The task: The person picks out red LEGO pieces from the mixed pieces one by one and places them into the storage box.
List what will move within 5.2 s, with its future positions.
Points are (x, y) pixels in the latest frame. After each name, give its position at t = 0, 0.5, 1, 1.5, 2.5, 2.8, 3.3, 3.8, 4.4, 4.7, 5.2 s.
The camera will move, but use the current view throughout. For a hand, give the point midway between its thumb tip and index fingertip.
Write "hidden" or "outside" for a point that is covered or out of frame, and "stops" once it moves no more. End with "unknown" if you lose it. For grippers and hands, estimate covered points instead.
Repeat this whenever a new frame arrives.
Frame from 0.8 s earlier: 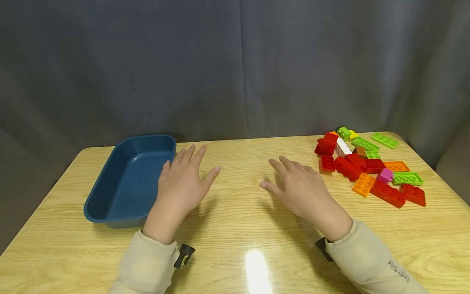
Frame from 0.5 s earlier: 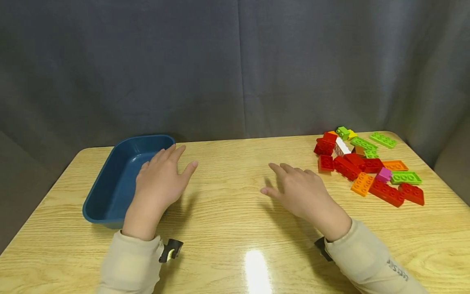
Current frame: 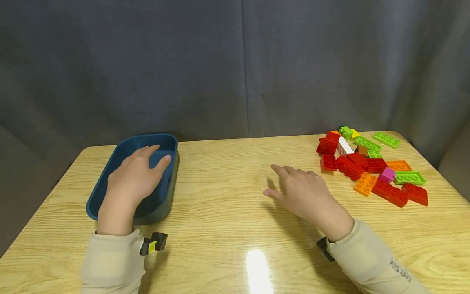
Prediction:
blue plastic storage box: (135, 179) (135, 179) (137, 179) (139, 178) (182, 173) (200, 172) (221, 172) (242, 173) (253, 172) stops
left hand: (171, 151) (139, 154) (117, 165) (117, 168) (156, 166) (171, 170) (191, 173) (211, 176) (222, 178) stops
right hand: (267, 177) (268, 178) (268, 178) (269, 177) (278, 182) (279, 180) (280, 180) (289, 172) (297, 166) (299, 160) (304, 147)

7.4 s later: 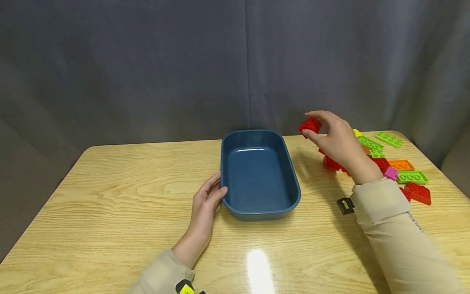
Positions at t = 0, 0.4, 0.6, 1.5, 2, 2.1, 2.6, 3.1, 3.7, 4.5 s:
small red square brick: (311, 126) (292, 134) (283, 142) (273, 176) (270, 190) stops
right hand: (301, 126) (285, 136) (277, 144) (264, 177) (267, 172) (268, 169) (276, 159) (288, 151) (305, 148) (317, 155)

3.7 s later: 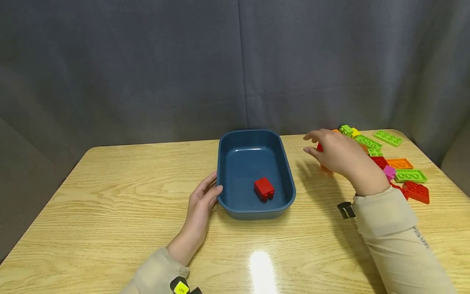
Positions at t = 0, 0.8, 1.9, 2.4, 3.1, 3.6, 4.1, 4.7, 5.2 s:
small red brick: hidden hidden (324, 158) (323, 161) (319, 158) (313, 154) (308, 149) (301, 147) (285, 148)
right hand: (301, 147) (314, 155) (312, 162) (314, 161) (309, 161) (304, 156) (298, 151) (290, 148) (276, 150)

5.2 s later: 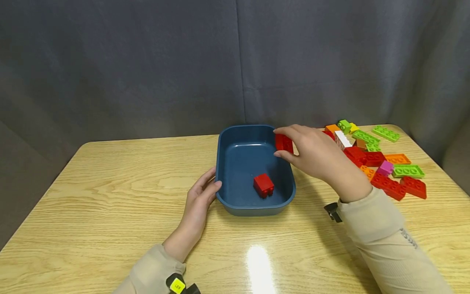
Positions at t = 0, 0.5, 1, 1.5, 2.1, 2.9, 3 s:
small red brick: (283, 144) (277, 151) (277, 156) (265, 169) stops
right hand: (274, 145) (267, 153) (267, 158) (268, 158) (278, 150) (314, 147) (316, 147)

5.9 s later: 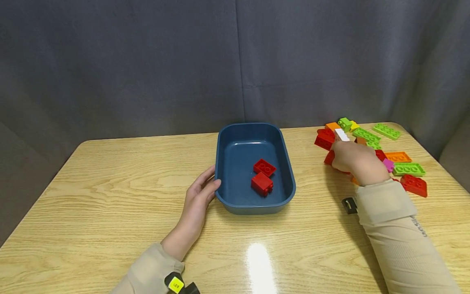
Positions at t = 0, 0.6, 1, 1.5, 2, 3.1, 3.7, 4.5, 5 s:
long red brick: hidden (327, 149) (318, 139) (305, 129) (287, 135) (266, 155) (267, 159) (271, 165) (271, 165)

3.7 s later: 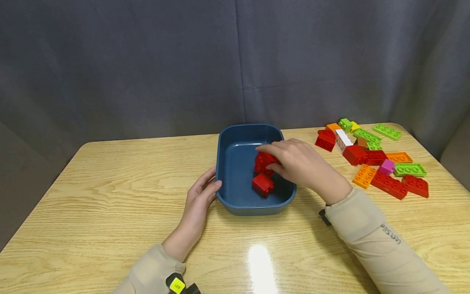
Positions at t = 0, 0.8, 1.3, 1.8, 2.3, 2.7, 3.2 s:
right hand: (262, 160) (268, 151) (273, 146) (283, 141) (295, 142) (309, 140) (318, 141)

